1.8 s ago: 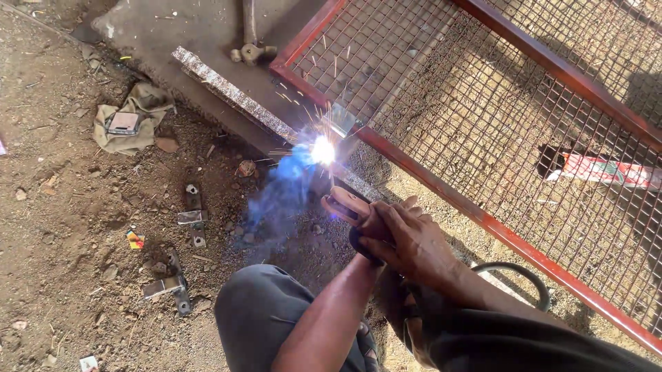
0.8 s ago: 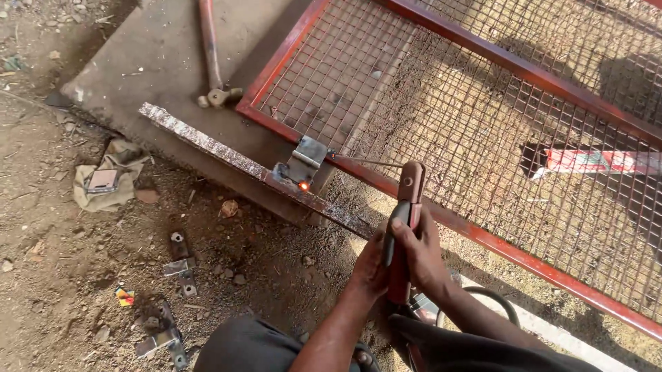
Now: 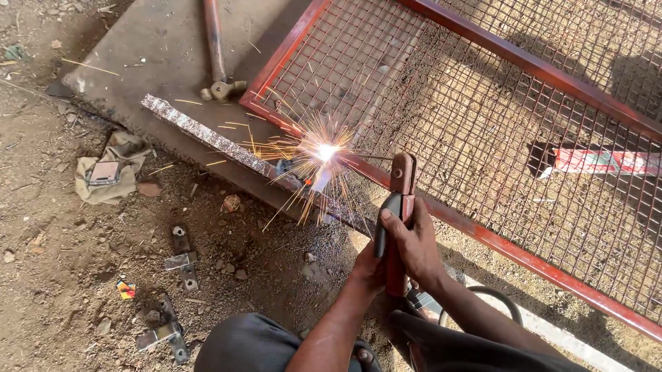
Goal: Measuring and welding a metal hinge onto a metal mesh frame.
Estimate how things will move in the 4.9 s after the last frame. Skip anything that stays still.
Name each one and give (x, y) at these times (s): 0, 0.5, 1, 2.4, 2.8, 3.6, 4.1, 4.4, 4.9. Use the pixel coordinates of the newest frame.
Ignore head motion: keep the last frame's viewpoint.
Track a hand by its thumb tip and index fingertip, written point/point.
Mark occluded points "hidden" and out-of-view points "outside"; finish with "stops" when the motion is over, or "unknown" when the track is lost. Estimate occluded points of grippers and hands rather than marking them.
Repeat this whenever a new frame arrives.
welding electrode holder: (398, 215) (399, 215) (421, 214) (399, 215) stops
left hand: (386, 228)/(405, 222) (389, 227)/(411, 227) (404, 257)/(412, 238) (389, 237)/(380, 235) (389, 235)/(380, 227) (387, 232)/(379, 228) stops
right hand: (385, 214)/(395, 207) (384, 215)/(393, 204) (404, 222)/(415, 208) (395, 213)/(395, 209) (395, 212)/(396, 208) (392, 209)/(394, 205) (393, 208)/(395, 199) (394, 208)/(397, 201) (391, 208)/(393, 205)

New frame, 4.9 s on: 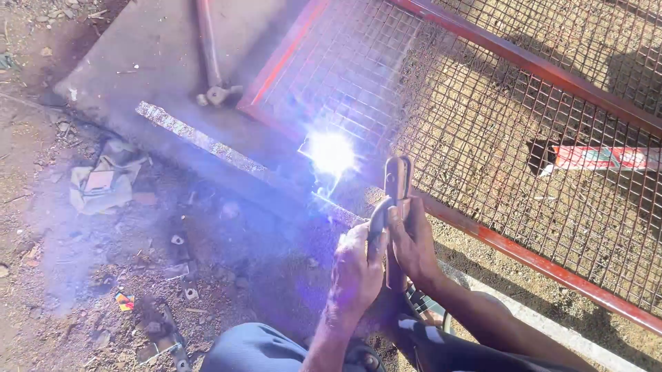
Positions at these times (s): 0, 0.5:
welding electrode holder: (396, 213) (415, 205)
left hand: (384, 232)/(376, 227) (404, 240)/(398, 225)
right hand: (390, 210)/(391, 206) (413, 205)/(410, 200)

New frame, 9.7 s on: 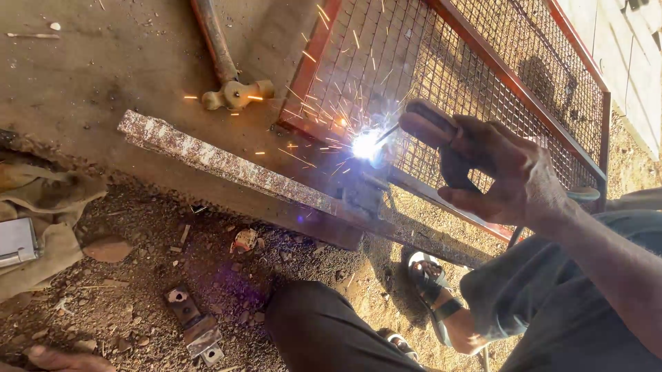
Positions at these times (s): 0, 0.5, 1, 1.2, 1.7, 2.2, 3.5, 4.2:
welding electrode holder: (455, 143) (539, 118) (484, 142) (448, 133) (431, 127) (420, 126) (417, 131) (421, 136)
right hand: (445, 191)/(454, 119) (537, 165)/(543, 107) (493, 136)/(464, 130) (459, 138)/(434, 130) (446, 143)/(421, 127) (437, 141)/(413, 133) (432, 146)/(410, 136) (439, 150)/(413, 144)

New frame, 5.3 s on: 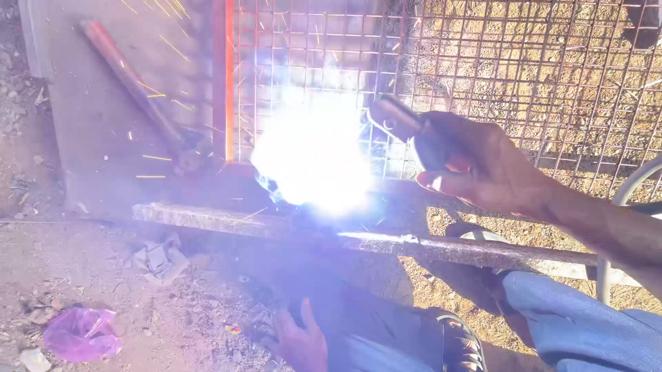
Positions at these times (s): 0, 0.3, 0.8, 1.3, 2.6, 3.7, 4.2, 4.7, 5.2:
welding electrode holder: (422, 137) (427, 137) (424, 141) (427, 134) (404, 142) (416, 117) (509, 139) (457, 278) outside
left hand: (305, 301)/(286, 304) (303, 302)/(286, 306) (304, 301)/(286, 302) (302, 301)/(286, 304) (309, 299)/(290, 300) (281, 305)/(277, 307) (247, 314)/(252, 316) (349, 347)/(337, 357) unknown
right hand: (427, 179)/(430, 125) (431, 177)/(433, 141) (423, 182)/(430, 138) (428, 176)/(431, 125) (407, 179)/(407, 129) (407, 159)/(413, 109) (499, 168)/(508, 113) unknown

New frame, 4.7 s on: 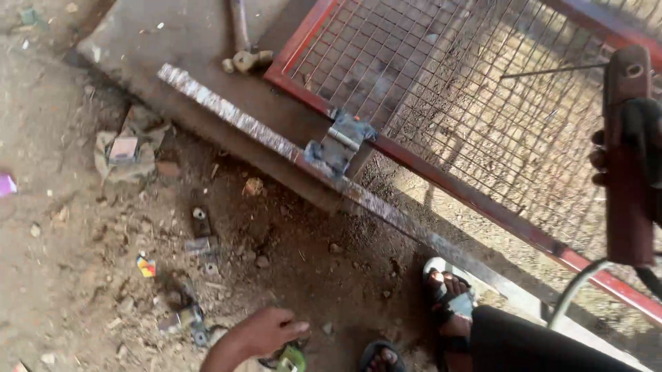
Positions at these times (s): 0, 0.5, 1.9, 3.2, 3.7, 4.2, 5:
welding electrode holder: (503, 145) (459, 199) (347, 216) hidden hidden outside outside

